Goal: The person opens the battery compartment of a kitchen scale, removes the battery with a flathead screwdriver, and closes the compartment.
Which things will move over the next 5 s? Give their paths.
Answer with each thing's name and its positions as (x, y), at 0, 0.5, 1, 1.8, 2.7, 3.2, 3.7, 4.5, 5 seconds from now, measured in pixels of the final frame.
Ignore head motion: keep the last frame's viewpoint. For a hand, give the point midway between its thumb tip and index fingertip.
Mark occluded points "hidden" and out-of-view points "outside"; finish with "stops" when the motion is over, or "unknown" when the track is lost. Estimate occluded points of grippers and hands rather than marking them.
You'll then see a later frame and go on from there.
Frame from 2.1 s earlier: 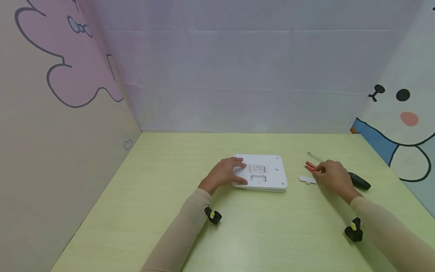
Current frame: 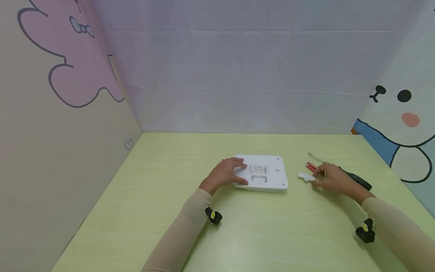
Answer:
white battery cover: (307, 177) (294, 166) (266, 175) (259, 178) stops
right hand: (311, 181) (297, 169) (272, 176) (266, 179) (260, 170) (262, 170) (277, 170) (285, 173) (286, 173)

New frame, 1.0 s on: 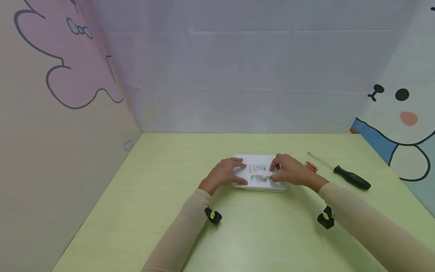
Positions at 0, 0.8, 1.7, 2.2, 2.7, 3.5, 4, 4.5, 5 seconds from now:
right hand: (271, 175) (265, 179) (259, 170) (260, 170) (275, 170) (284, 173) (285, 173) (287, 170) (288, 166)

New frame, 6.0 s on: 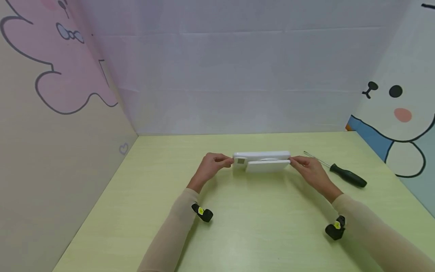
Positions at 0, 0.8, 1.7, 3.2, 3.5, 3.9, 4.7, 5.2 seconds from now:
white kitchen scale: (262, 161) (260, 161) (258, 160) (257, 170) stops
left hand: (233, 161) (232, 157) (231, 156) (231, 170) (231, 173) (230, 172) (235, 157) (233, 158)
right hand: (288, 159) (284, 163) (283, 159) (277, 170) (277, 172) (277, 172) (282, 188) (282, 186)

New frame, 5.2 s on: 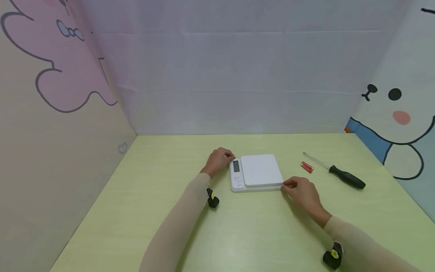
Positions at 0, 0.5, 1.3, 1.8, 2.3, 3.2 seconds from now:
left hand: (233, 159) (229, 164) (226, 171) (229, 176) (233, 177) (234, 178)
right hand: (282, 187) (284, 183) (277, 179) (271, 181) (272, 180) (273, 178)

